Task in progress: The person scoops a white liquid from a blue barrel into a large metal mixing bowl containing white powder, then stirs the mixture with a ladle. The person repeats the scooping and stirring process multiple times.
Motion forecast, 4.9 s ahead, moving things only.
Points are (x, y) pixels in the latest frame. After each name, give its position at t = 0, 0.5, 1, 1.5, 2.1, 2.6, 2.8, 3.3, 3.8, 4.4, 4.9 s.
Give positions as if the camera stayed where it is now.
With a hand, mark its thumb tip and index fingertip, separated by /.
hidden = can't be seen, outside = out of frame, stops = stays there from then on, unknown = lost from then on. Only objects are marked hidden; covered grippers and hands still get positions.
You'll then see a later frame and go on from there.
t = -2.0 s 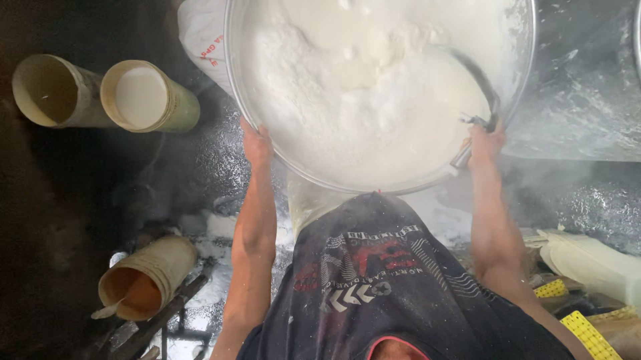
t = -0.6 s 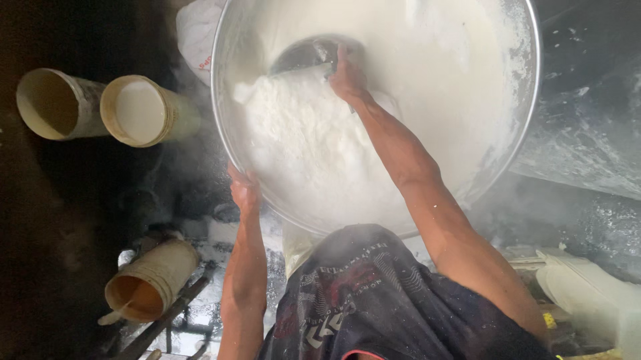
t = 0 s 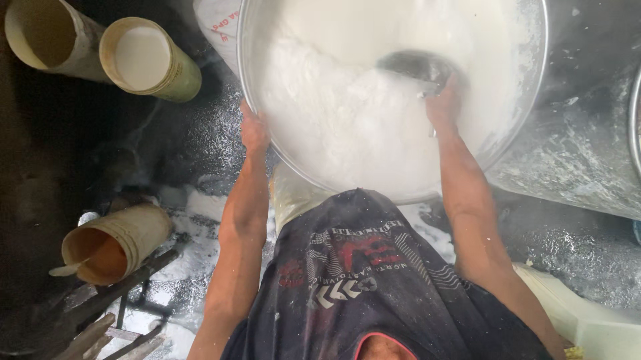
wide metal ladle: (425, 74) (459, 111) (420, 32) outside (393, 47) (455, 94) (463, 114) (426, 55) outside (382, 28) (438, 83)
left hand: (263, 102)/(240, 82) (262, 101)/(241, 82) (262, 106)/(242, 89) (263, 107)/(240, 89) (266, 103)/(237, 89) (265, 102)/(242, 90) (264, 104)/(244, 93) (264, 107)/(245, 102) (263, 108)/(248, 107) (266, 103)/(247, 98) (269, 99)/(248, 100)
right hand: (427, 87)/(457, 55) (454, 146)/(467, 136) (412, 70)/(416, 77) outside (395, 51)/(418, 11) (460, 110)/(487, 84) (464, 139)/(485, 126) (422, 88)/(424, 92) outside (384, 36)/outside (440, 96)/(472, 63)

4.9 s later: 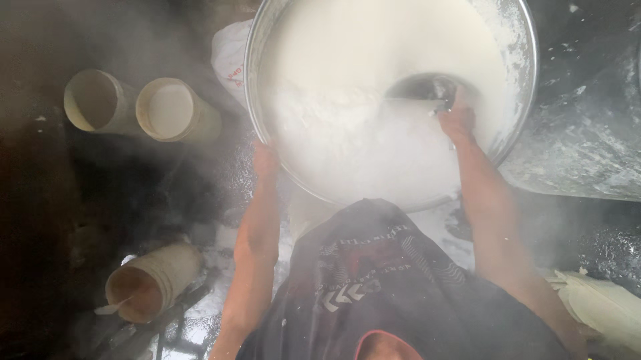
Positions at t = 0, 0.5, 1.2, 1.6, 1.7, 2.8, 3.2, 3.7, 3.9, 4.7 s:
wide metal ladle: (431, 92) (445, 119) (360, 12) (335, 37) (341, 42) (454, 124) (416, 103) (355, 35) (325, 37) (402, 81)
left hand: (276, 128)/(258, 132) (274, 131)/(260, 131) (272, 139)/(261, 145) (270, 140)/(258, 147) (270, 139)/(259, 148) (279, 136)/(264, 133) (280, 145)/(277, 134) (281, 148)/(279, 138) (279, 147)/(265, 143) (273, 139)/(259, 136)
right hand: (435, 103)/(460, 69) (454, 143)/(466, 134) (377, 33)/(380, 32) (339, 43)/(354, 10) (347, 49)/(358, 18) (459, 149)/(479, 130) (418, 135)/(421, 135) (368, 51)/(374, 49) (340, 47)/(360, 23) (413, 92)/(425, 57)

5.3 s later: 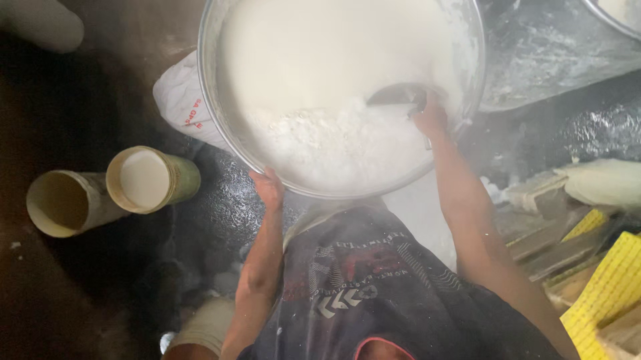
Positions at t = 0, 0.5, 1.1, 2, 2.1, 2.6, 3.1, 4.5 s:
wide metal ladle: (403, 100) (361, 140) (460, 221) outside outside outside (478, 301) outside
left hand: (267, 161)/(255, 161) (271, 153)/(259, 154) (306, 166)/(294, 159) outside outside (421, 241)/(433, 231) (334, 176)/(333, 160) outside/(491, 359)
right hand: (406, 108)/(426, 79) (370, 152)/(385, 129) (448, 288)/(464, 274) outside outside outside (439, 350)/(436, 352) outside

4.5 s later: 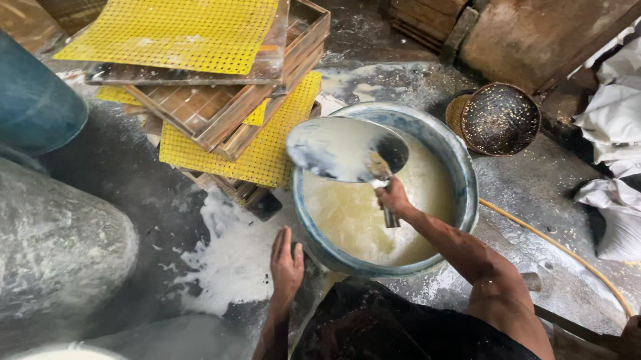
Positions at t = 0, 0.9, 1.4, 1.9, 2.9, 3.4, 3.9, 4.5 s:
wide metal ladle: (349, 151) (348, 174) (249, 248) outside (389, 150) (372, 171) (292, 174) outside
left hand: (297, 246)/(286, 230) (249, 290)/(233, 282) outside outside (297, 240)/(285, 226) (280, 257)/(268, 246) outside outside
right hand: (374, 189)/(378, 182) (383, 210)/(385, 215) (306, 264)/(311, 263) outside (408, 181)/(422, 176) (384, 205)/(383, 213) (336, 206)/(336, 206) (198, 351)/(202, 352)

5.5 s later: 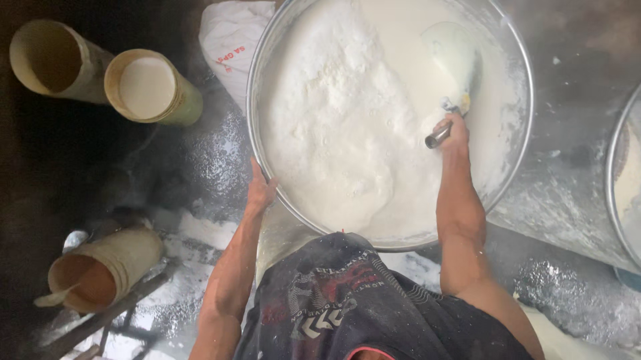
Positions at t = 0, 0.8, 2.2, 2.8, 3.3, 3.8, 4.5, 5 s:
wide metal ladle: (451, 70) (339, 65) (426, 134) (360, 46) (348, 106) (394, 163) (379, 253) outside
left hand: (279, 175)/(247, 150) (279, 174)/(246, 148) (283, 176)/(250, 147) (278, 175)/(248, 147) (279, 176)/(255, 144) (287, 170)/(287, 173) (315, 193)/(317, 194) (335, 280)/(335, 276)
right hand: (446, 103)/(449, 108) (348, 79)/(375, 40) (409, 169)/(411, 178) (369, 66)/(374, 67) (354, 120)/(380, 86) (392, 174)/(427, 159) (337, 330)/(383, 320) outside

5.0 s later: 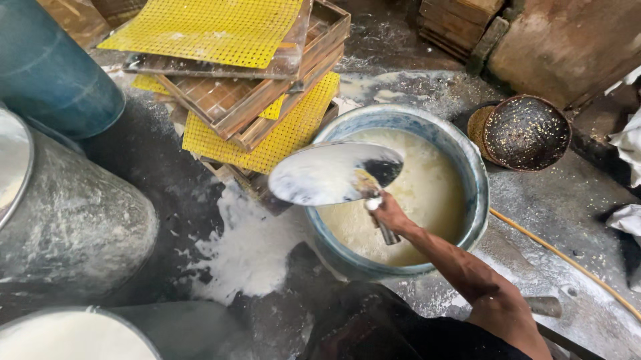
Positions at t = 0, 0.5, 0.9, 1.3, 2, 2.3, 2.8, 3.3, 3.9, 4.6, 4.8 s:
wide metal ladle: (338, 175) (407, 157) (373, 178) (348, 163) (158, 335) outside outside outside outside outside outside
left hand: (231, 341)/(232, 341) (315, 232)/(312, 230) (267, 271)/(262, 266) outside outside outside outside outside outside outside outside
right hand: (365, 204)/(367, 198) (414, 191)/(418, 195) (380, 218)/(381, 217) (374, 204)/(377, 205) (217, 337)/(222, 336) outside (55, 356)/(47, 346) outside outside outside outside

